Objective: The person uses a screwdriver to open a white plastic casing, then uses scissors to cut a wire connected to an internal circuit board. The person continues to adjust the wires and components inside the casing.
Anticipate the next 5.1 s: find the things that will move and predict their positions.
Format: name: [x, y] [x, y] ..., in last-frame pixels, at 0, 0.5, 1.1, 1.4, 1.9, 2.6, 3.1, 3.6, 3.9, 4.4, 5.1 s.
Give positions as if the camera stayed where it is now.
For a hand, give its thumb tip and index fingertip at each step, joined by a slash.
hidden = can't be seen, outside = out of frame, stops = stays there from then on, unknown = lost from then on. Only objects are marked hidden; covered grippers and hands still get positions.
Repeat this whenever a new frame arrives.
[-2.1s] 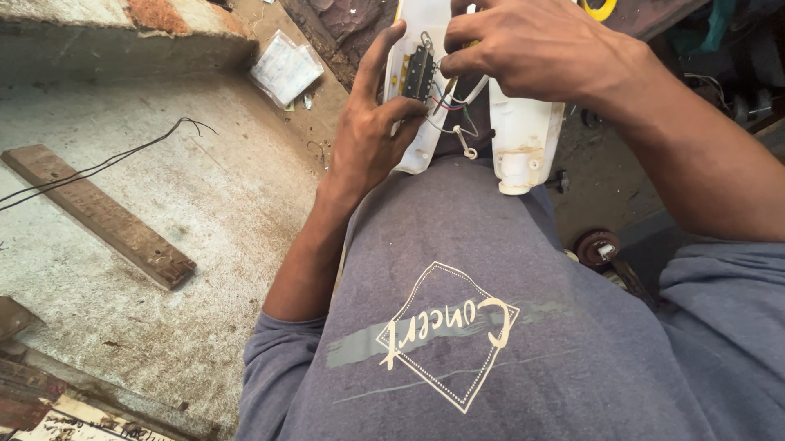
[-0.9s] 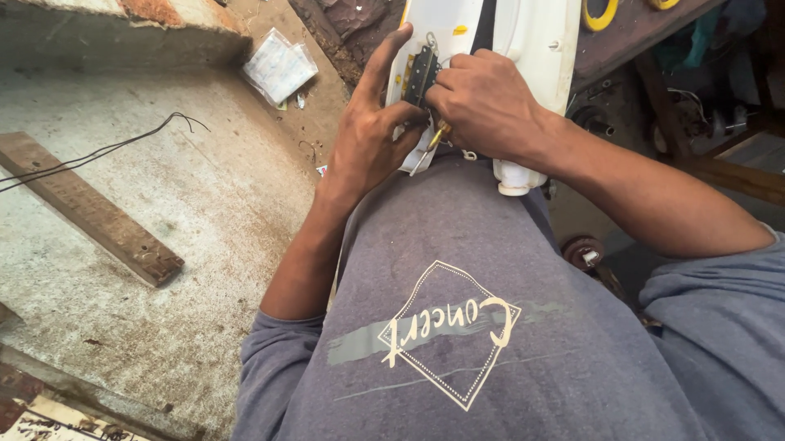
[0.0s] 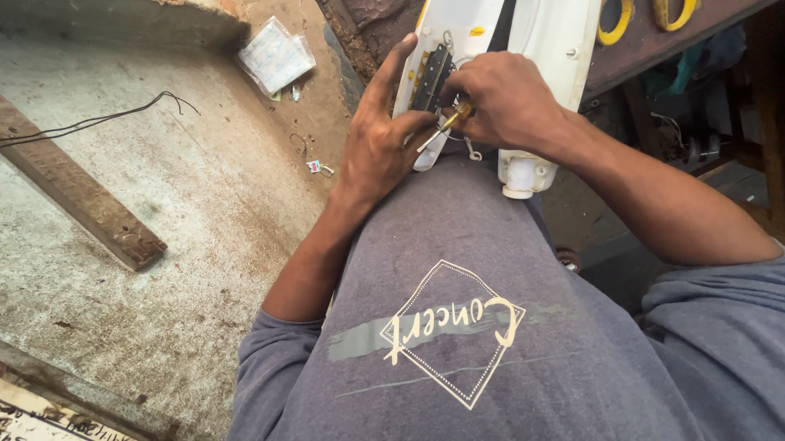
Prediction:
yellow-handled screwdriver: [457, 116] [453, 115] [474, 149] [470, 156] [473, 155] [475, 139] [469, 141] [469, 134] [467, 127] [465, 101] [462, 95]
bunch of thin coloured wires: hidden hidden [457, 104] [454, 102] [459, 109] [457, 107] [453, 110] [456, 103] [452, 99] [451, 91] [449, 86]
left hand: [442, 125]/[434, 121] [443, 125]/[440, 122] [440, 129]/[431, 123] [439, 130]/[442, 104] [438, 132]/[448, 110] [437, 113]/[432, 119] [430, 107]/[423, 120] [440, 107]/[430, 116] [434, 117]/[437, 116] [435, 122]/[437, 118] [430, 127]/[426, 128]
right hand: [450, 118]/[452, 99] [455, 114]/[451, 105] [454, 147]/[462, 97] [454, 144]/[462, 104] [459, 144]/[466, 103] [466, 125]/[470, 97] [473, 125]/[472, 106] [460, 113]/[472, 105] [460, 106]/[471, 97] [464, 92]/[470, 79] [468, 94]/[466, 79]

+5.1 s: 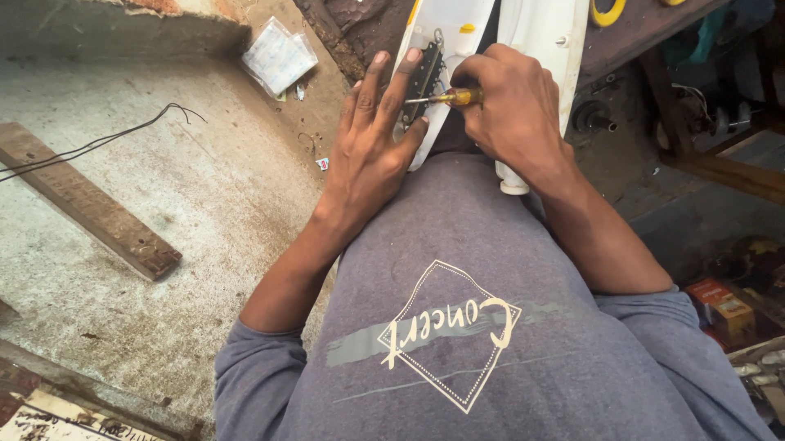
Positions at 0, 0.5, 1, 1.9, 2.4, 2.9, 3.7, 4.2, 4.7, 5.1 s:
yellow-handled screwdriver: [455, 97] [459, 113] [535, 119] [473, 137] [460, 130] [459, 130] [460, 130] [460, 130] [466, 126] [455, 130]
bunch of thin coloured wires: [442, 88] [443, 98] [468, 112] [477, 107] [477, 106] [478, 107] [471, 107] stops
left hand: [423, 130]/[420, 131] [424, 139]/[425, 130] [457, 110]/[454, 102] [464, 106]/[455, 85] [463, 106]/[454, 85] [463, 106]/[454, 85] [452, 95]/[445, 86] stops
right hand: [461, 96]/[458, 80] [464, 111]/[457, 80] [522, 140]/[542, 100] [471, 147]/[479, 127] [462, 142]/[465, 128] [459, 143]/[458, 125] [465, 141]/[465, 126] [463, 142]/[463, 127] [480, 140]/[468, 119] [464, 143]/[458, 131]

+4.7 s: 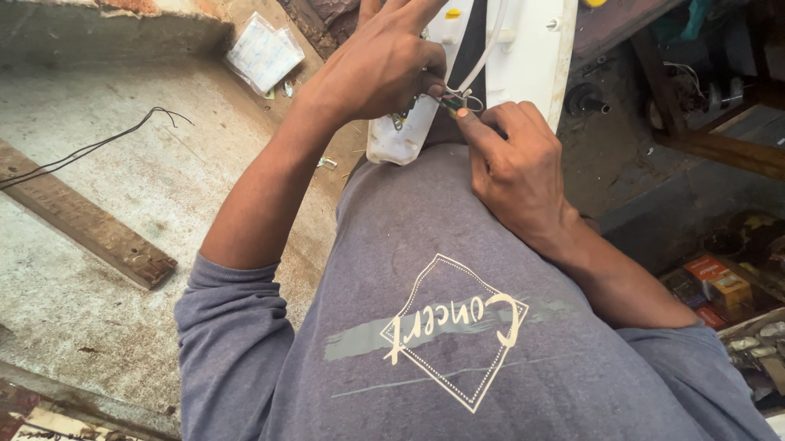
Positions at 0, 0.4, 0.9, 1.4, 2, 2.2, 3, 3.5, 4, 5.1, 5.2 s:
right hand: [472, 132]/[458, 110] [455, 135]/[449, 123] [467, 131]/[452, 113] [454, 135]/[449, 120] [462, 127]/[450, 116] [461, 120]/[447, 111] [466, 121]/[447, 115] [469, 124]/[459, 112] [454, 140]/[465, 121] [457, 131]/[456, 113] [458, 132]/[454, 112]

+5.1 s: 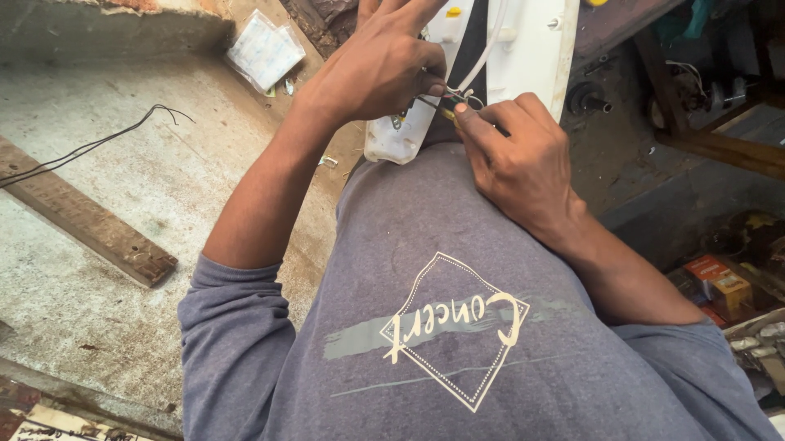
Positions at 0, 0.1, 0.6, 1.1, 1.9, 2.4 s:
yellow-handled screwdriver: [453, 118] [452, 119] [451, 118] [459, 127] [459, 117] [447, 133]
bunch of thin coloured wires: [460, 96] [460, 95] [462, 98] [462, 98] [462, 99] [436, 94]
left hand: [440, 93]/[434, 76] [440, 93]/[434, 77] [442, 93]/[436, 77] [440, 92]/[434, 77] [448, 94]/[439, 76] [398, 88]/[414, 88]
right hand: [460, 129]/[459, 111] [461, 130]/[457, 110] [463, 133]/[445, 114] [456, 139]/[463, 118] [457, 132]/[453, 112] [447, 151]/[456, 111]

